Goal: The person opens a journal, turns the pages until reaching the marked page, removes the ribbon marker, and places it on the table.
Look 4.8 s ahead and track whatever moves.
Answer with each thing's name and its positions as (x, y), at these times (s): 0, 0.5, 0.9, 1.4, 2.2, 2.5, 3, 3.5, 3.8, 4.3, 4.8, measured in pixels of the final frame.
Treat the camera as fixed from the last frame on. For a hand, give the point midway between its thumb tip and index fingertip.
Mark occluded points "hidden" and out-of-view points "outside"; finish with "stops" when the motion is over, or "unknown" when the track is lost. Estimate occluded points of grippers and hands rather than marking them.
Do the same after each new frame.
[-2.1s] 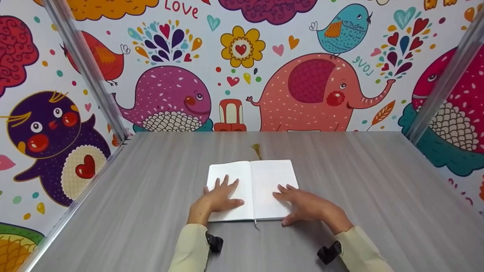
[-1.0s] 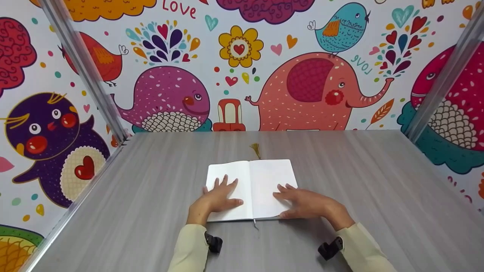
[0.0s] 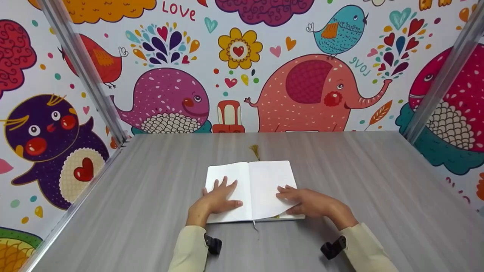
right hand: (282, 207) (283, 202) (286, 195) (289, 182) (294, 182) (294, 181) (291, 178) (281, 173) (273, 174) (256, 191) (248, 206)

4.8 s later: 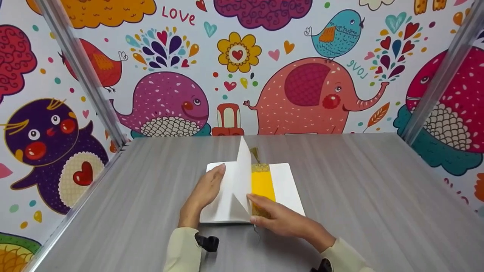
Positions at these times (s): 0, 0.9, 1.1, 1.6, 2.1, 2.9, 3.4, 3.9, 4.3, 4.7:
left hand: (223, 169) (213, 175) (218, 177) (226, 189) (233, 195) (243, 199) (243, 199) unknown
right hand: (249, 209) (248, 225) stops

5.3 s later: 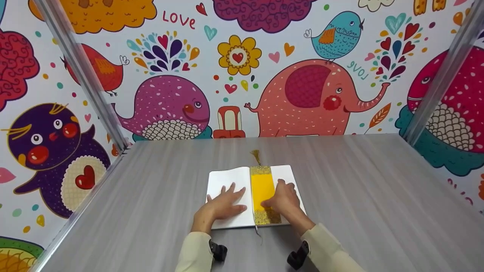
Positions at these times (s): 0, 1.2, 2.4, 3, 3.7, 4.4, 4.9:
yellow bookmark with gold tassel: (263, 193) (263, 194) (264, 190) (264, 192) (272, 182) (303, 169) (317, 169)
right hand: (270, 196) (271, 201) (269, 197) (269, 196) (281, 183) (310, 171) (325, 171)

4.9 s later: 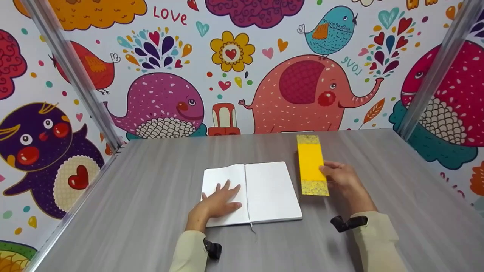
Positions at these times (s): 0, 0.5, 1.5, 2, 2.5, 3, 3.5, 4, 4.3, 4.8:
yellow bookmark with gold tassel: (312, 165) (331, 166) (335, 183) stops
right hand: (320, 167) (341, 171) (345, 188) (349, 189) (349, 189) (338, 181) (324, 177) (305, 181) (298, 186) (292, 193)

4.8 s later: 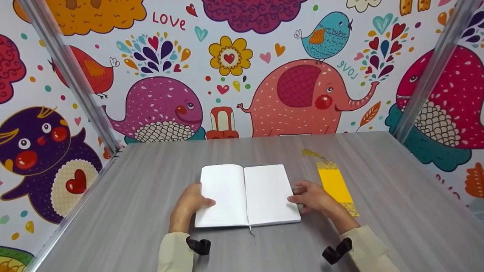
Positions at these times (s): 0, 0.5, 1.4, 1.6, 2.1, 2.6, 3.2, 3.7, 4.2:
gray-green journal with white pages: (246, 195) (246, 195) (246, 193) (247, 193) (251, 192) (261, 190) (267, 190) (270, 190) (271, 192)
left hand: (207, 197) (204, 197) (205, 183) (209, 178) (220, 168) (235, 165) (261, 184) (273, 199) (274, 214)

